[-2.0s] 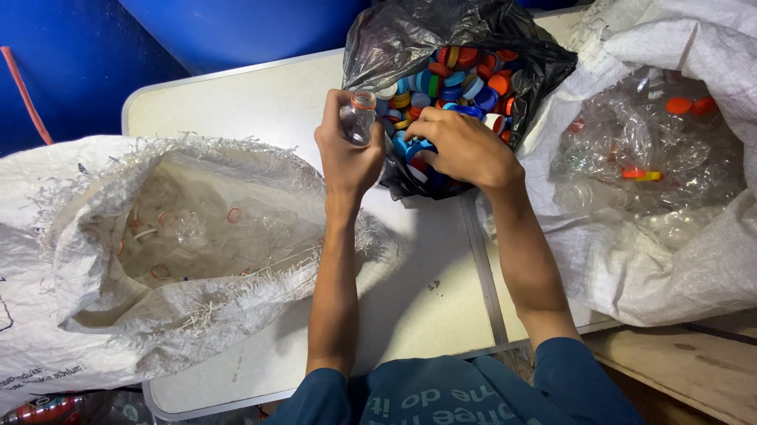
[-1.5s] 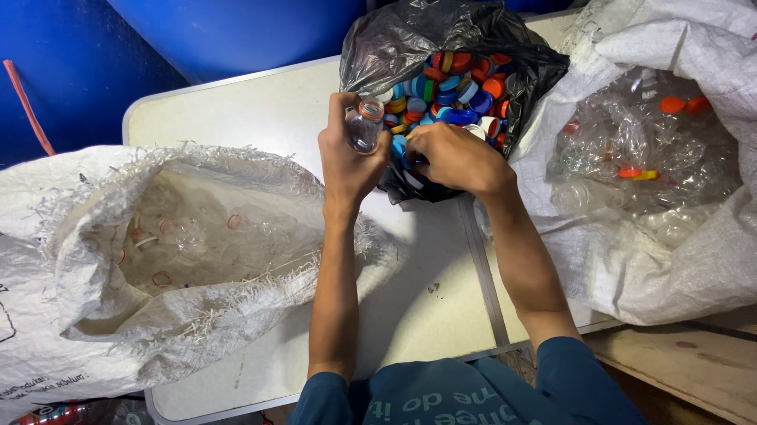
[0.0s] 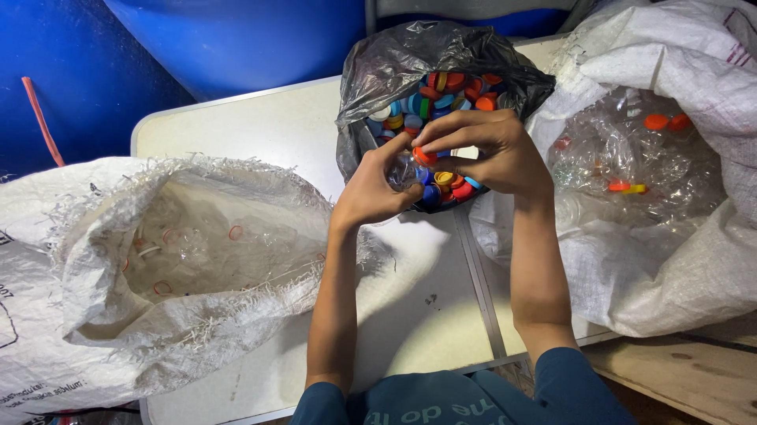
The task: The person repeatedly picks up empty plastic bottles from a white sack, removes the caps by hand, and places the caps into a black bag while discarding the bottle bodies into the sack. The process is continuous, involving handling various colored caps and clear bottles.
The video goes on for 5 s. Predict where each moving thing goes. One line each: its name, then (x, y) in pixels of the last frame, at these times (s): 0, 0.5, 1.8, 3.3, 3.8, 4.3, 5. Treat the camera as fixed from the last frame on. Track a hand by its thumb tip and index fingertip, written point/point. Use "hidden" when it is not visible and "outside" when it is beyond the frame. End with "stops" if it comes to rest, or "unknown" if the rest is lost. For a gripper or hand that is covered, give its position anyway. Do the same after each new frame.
clear plastic bottle: (402, 170) (405, 166) (419, 169) (421, 151) (604, 168) (664, 149) (663, 140)
orange-red bottle cap: (423, 155) (419, 150) hidden (457, 135) (649, 147) (708, 163) hidden
left hand: (420, 189)/(419, 147) (415, 176)/(401, 142) (441, 179)/(426, 143) (431, 169)/(415, 125) (542, 216)/(539, 167) (621, 192)/(662, 135) (627, 169)/(654, 139)
right hand: (430, 168)/(425, 147) (419, 165)/(419, 141) (424, 137)/(442, 138) (435, 144)/(454, 125) (616, 146)/(643, 134) (683, 160)/(705, 151) (646, 157)/(666, 142)

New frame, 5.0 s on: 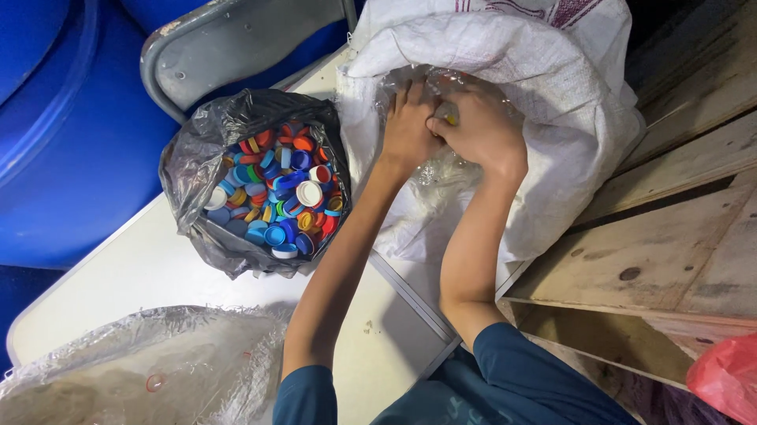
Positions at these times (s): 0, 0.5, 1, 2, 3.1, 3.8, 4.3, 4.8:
clear plastic bottle: hidden hidden hidden (135, 419) (202, 251) (203, 261) (218, 257) (217, 260)
left hand: (442, 132)/(444, 98) (303, 277)/(288, 248) outside (167, 413)/(119, 394) (226, 240)/(210, 239) (231, 255)/(207, 250) (244, 254)/(218, 247) (243, 258)/(212, 248)
right hand: (431, 126)/(441, 104) (291, 255)/(266, 220) outside (173, 401)/(151, 402) (277, 214)/(270, 216) (295, 230)/(282, 212) (286, 192)/(267, 184) (264, 222)/(248, 211)

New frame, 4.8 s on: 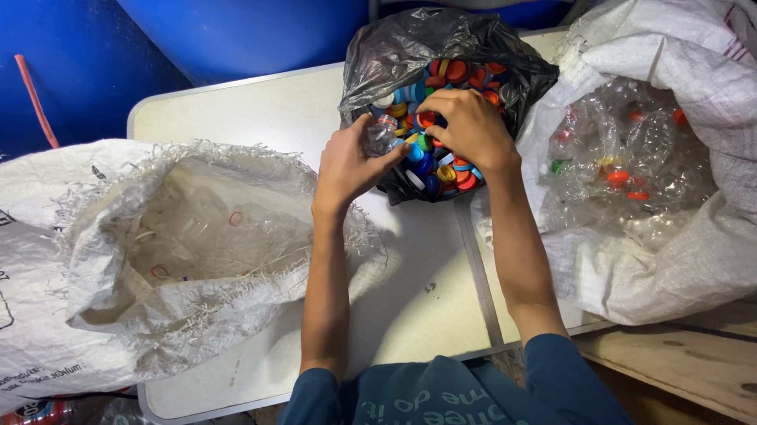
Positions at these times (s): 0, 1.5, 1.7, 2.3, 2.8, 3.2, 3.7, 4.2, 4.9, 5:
clear plastic bottle: (380, 136) (405, 161) (409, 170) (405, 177) (407, 190) (391, 171) (442, 169) (639, 149) (597, 142) (597, 142)
orange-red bottle cap: (426, 119) (412, 152) (420, 168) (423, 175) (421, 189) (403, 155) (471, 158) (683, 157) (599, 111) (599, 111)
left hand: (406, 148)/(378, 123) (407, 194)/(395, 148) (407, 202)/(402, 157) (410, 212)/(397, 159) (389, 222)/(411, 173) (402, 196)/(371, 130) (468, 204)/(456, 130) (613, 156)/(633, 142) (638, 114)/(717, 33) (638, 115)/(708, 35)
right hand: (425, 130)/(419, 111) (408, 172)/(402, 146) (418, 187)/(405, 161) (419, 202)/(405, 171) (411, 218)/(399, 189) (397, 180)/(396, 154) (463, 182)/(469, 142) (705, 165)/(734, 146) (684, 143)/(727, 105) (690, 148)/(728, 112)

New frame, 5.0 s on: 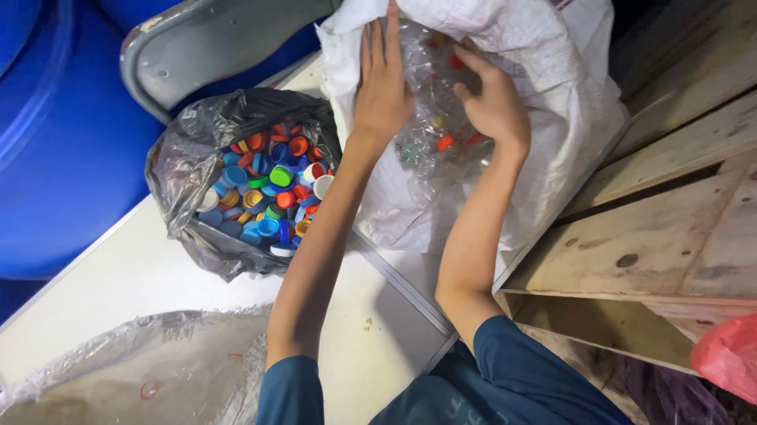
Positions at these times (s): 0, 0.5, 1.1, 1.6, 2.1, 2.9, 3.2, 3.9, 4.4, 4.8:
clear plastic bottle: hidden hidden (139, 413) (109, 394) (158, 298) (206, 244) (194, 263) (187, 277) (226, 257) (225, 262)
orange-red bottle cap: hidden hidden hidden hidden hidden hidden (268, 197) (201, 205) (180, 251) (187, 259)
left hand: (405, 85)/(386, 5) (275, 289)/(267, 270) outside/(123, 420) (119, 392)/(89, 376) (164, 286)/(157, 276) (170, 221)/(197, 219) (170, 240)/(183, 234) (169, 255)/(188, 252) (241, 234)/(237, 224) (244, 248)/(235, 227)
right hand: (456, 87)/(457, 45) (287, 251)/(253, 223) (171, 422)/(141, 391) (151, 412)/(125, 377) (224, 244)/(200, 226) (263, 194)/(255, 196) (264, 195)/(251, 188) (205, 208)/(185, 196) (202, 246)/(166, 245) (208, 259)/(183, 258)

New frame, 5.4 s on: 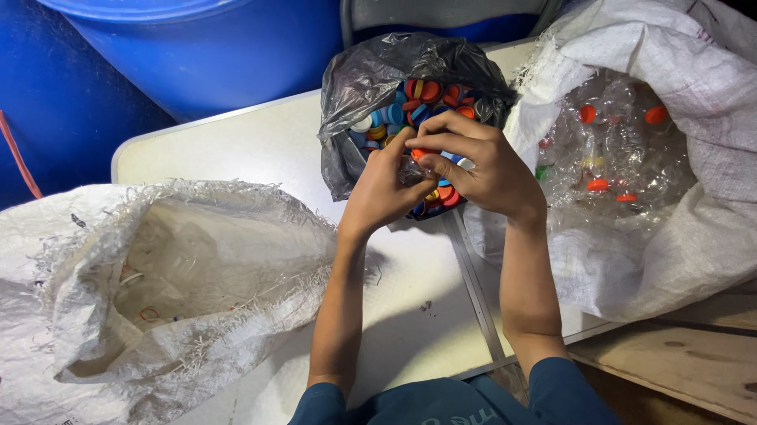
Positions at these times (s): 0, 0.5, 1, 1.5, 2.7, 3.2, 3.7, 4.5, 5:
clear plastic bottle: (410, 175) (414, 187) (407, 193) (415, 180) (428, 172) (425, 170) (572, 152) (616, 129) (617, 154)
orange-red bottle cap: (419, 153) (425, 166) hidden hidden hidden (464, 141) (617, 145) (652, 133) (636, 134)
left hand: (436, 176)/(425, 148) (441, 202)/(427, 143) (431, 206)/(417, 141) (430, 186)/(404, 118) (427, 194)/(416, 134) (426, 188)/(417, 154) (503, 192)/(486, 126) (576, 134)/(609, 94) (421, 250)/(426, 237)
right hand: (421, 164)/(411, 142) (430, 185)/(422, 152) (407, 181)/(433, 173) (420, 156)/(443, 171) (455, 149)/(482, 164) (449, 146)/(463, 142) (580, 160)/(585, 134) (633, 131)/(640, 110) (487, 185)/(478, 149)

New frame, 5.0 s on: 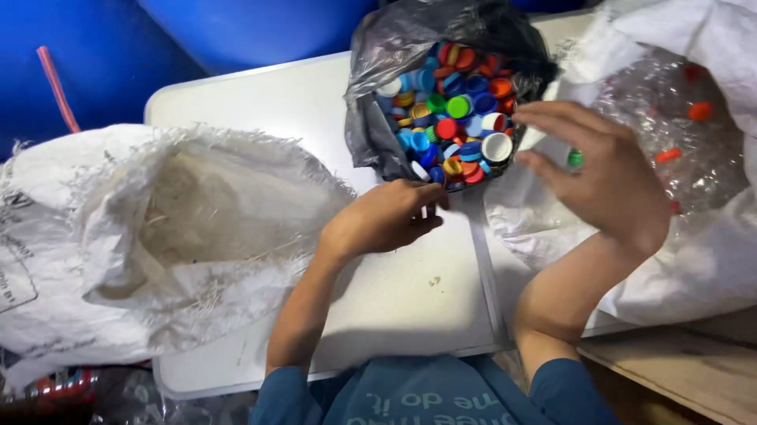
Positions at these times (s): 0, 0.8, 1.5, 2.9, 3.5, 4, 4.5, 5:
clear plastic bottle: hidden hidden (333, 199) (393, 152) (407, 147) (388, 143) (392, 126) (399, 127)
left hand: (437, 222)/(444, 209) (249, 214)/(254, 184) (329, 238)/(321, 184) (401, 147)/(383, 94) (313, 174)/(311, 149) (380, 207)/(335, 108) (380, 159)/(377, 104) (382, 159)/(384, 95)
right hand: (520, 158)/(516, 115) (312, 267)/(280, 247) (357, 190)/(344, 161) (397, 179)/(389, 126) (468, 148)/(467, 109) (441, 149)/(456, 106) (454, 125)/(459, 115) (469, 144)/(456, 130)

